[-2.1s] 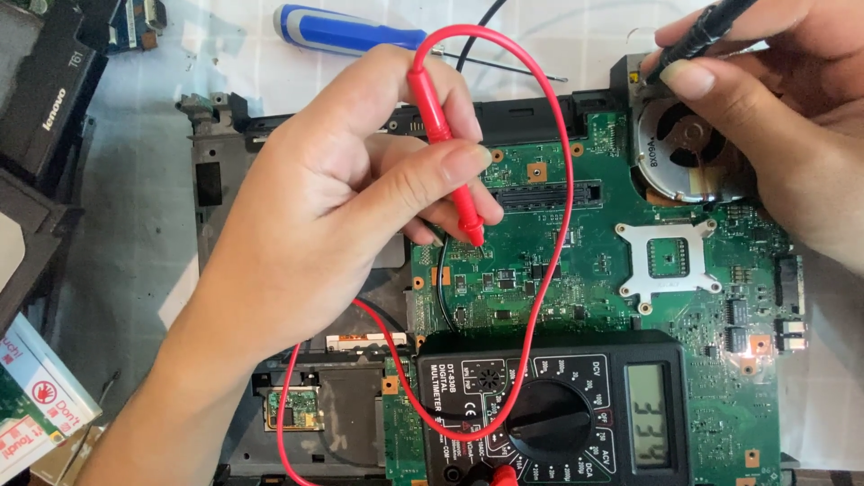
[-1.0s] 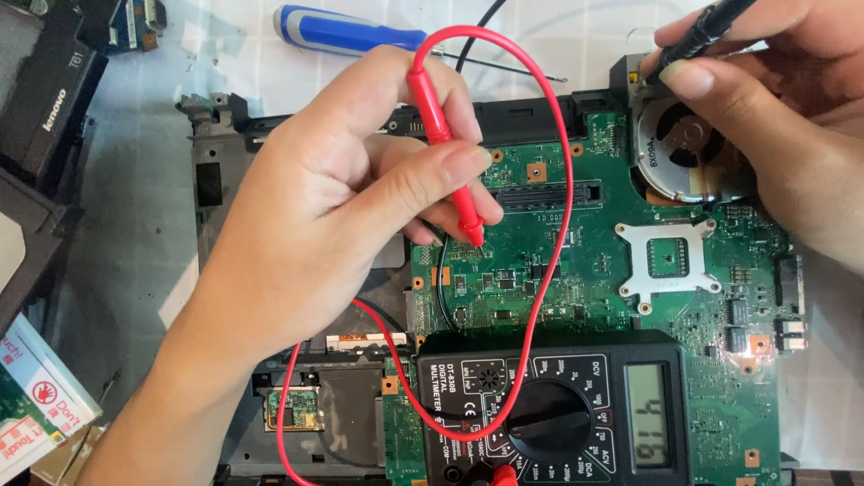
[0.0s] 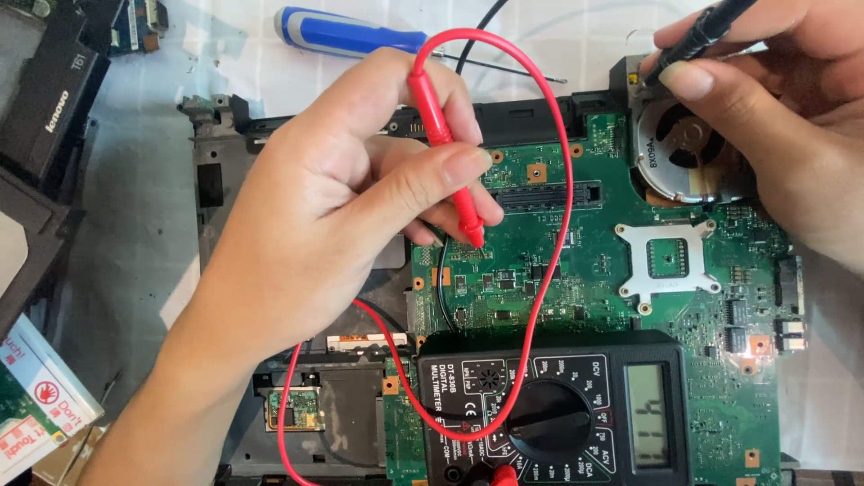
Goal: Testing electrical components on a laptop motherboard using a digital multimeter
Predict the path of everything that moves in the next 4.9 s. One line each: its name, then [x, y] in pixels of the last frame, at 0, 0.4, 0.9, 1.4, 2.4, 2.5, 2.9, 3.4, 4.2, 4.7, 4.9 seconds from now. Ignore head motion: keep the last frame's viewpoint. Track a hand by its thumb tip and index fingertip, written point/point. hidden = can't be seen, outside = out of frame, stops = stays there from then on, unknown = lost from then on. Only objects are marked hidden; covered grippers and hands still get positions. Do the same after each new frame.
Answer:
red multimeter probe: [445, 154] [356, 95] [402, 117] [445, 151] [458, 160] [459, 161] [460, 160] [458, 156] stops
left hand: [477, 156]/[459, 159] [388, 72]/[389, 60] [421, 103]/[447, 52] [471, 145]/[501, 103] [487, 169]/[478, 163] [490, 169]/[480, 164] [488, 165]/[484, 162] [486, 162]/[477, 159] [487, 155]/[463, 158] stops

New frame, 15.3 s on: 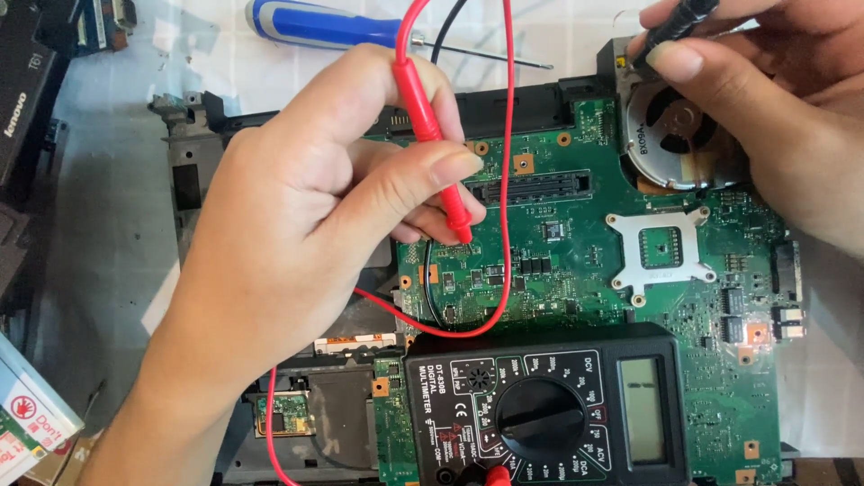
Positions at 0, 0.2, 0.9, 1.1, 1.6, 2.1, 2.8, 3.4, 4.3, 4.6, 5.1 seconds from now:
red multimeter probe: [432, 149] [434, 149] [433, 148] [432, 148] [432, 148] [432, 147] [433, 148] [433, 148] [431, 145] [416, 135] [429, 165]
black multimeter probe: [679, 22] [681, 22] [680, 22] [679, 22] [678, 23] [677, 22] [677, 22] [677, 23] [675, 25] [685, 20] [704, 9]
left hand: [457, 152]/[440, 153] [462, 154]/[440, 153] [461, 150]/[436, 155] [458, 149]/[438, 156] [461, 150]/[436, 154] [461, 150]/[436, 154] [461, 150]/[441, 156] [458, 149]/[438, 155] [461, 142]/[436, 149] [437, 121]/[430, 134] [455, 178]/[441, 169]

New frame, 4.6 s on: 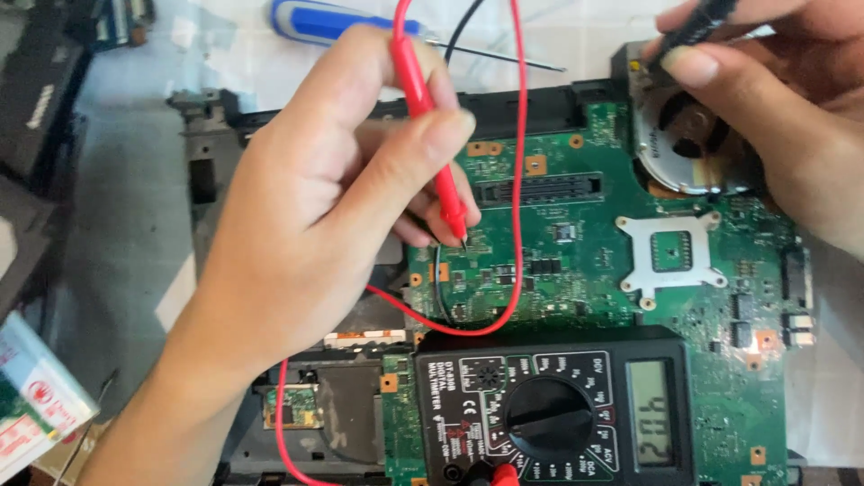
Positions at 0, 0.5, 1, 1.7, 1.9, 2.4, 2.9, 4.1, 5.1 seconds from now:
red multimeter probe: [429, 135] [443, 165] [429, 153] [423, 142] [435, 145] [434, 143] [434, 149] [435, 151] [426, 151]
black multimeter probe: [697, 23] [716, 12] [712, 13] [671, 25] [673, 32] [673, 33] [657, 40] [653, 43] [680, 23]
left hand: [451, 121]/[444, 134] [469, 177]/[454, 168] [456, 155]/[425, 165] [472, 145]/[450, 158] [473, 146]/[451, 157] [462, 138]/[442, 149] [464, 139]/[445, 146] [463, 143]/[437, 150] [458, 141]/[432, 149]
right hand: [683, 50]/[687, 28] [690, 53]/[676, 17] [684, 55]/[677, 19] [670, 50]/[669, 6] [678, 54]/[671, 21] [671, 56]/[676, 17] [676, 56]/[688, 34] [678, 54]/[688, 26] [675, 52]/[669, 20]

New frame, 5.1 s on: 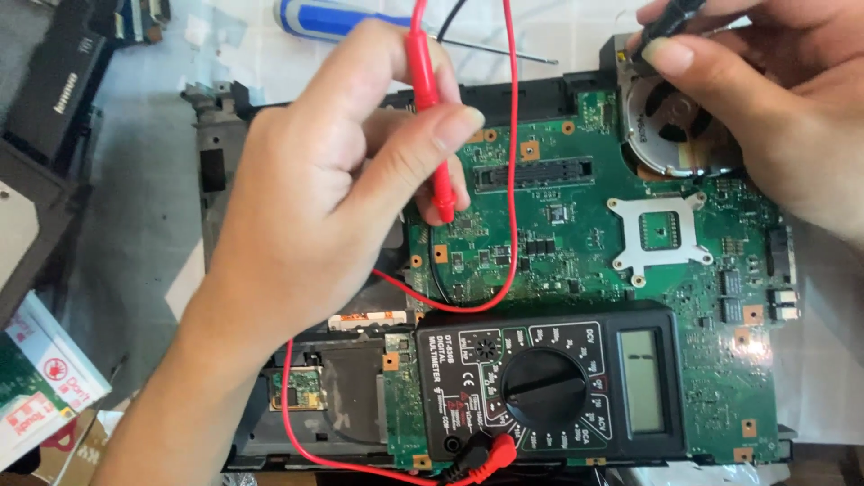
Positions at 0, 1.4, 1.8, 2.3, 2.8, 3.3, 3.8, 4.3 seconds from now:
red multimeter probe: [432, 126] [438, 130] [438, 131] [438, 131] [432, 122] [598, 164] [573, 148] [579, 149]
black multimeter probe: [670, 19] [666, 20] [661, 26] [657, 31] [658, 26] [665, 18] [669, 25] [668, 24]
left hand: [462, 115]/[438, 124] [474, 127]/[438, 134] [472, 129]/[444, 131] [471, 130]/[444, 133] [450, 152]/[427, 155] [566, 135]/[541, 135] [587, 147]/[559, 149] [613, 147]/[578, 152]
right hand: [666, 47]/[660, 17] [664, 46]/[660, 13] [663, 47]/[656, 21] [664, 48]/[666, 16] [660, 56]/[659, 31] [651, 56]/[671, 31] [658, 54]/[660, 30] [655, 59]/[657, 33]

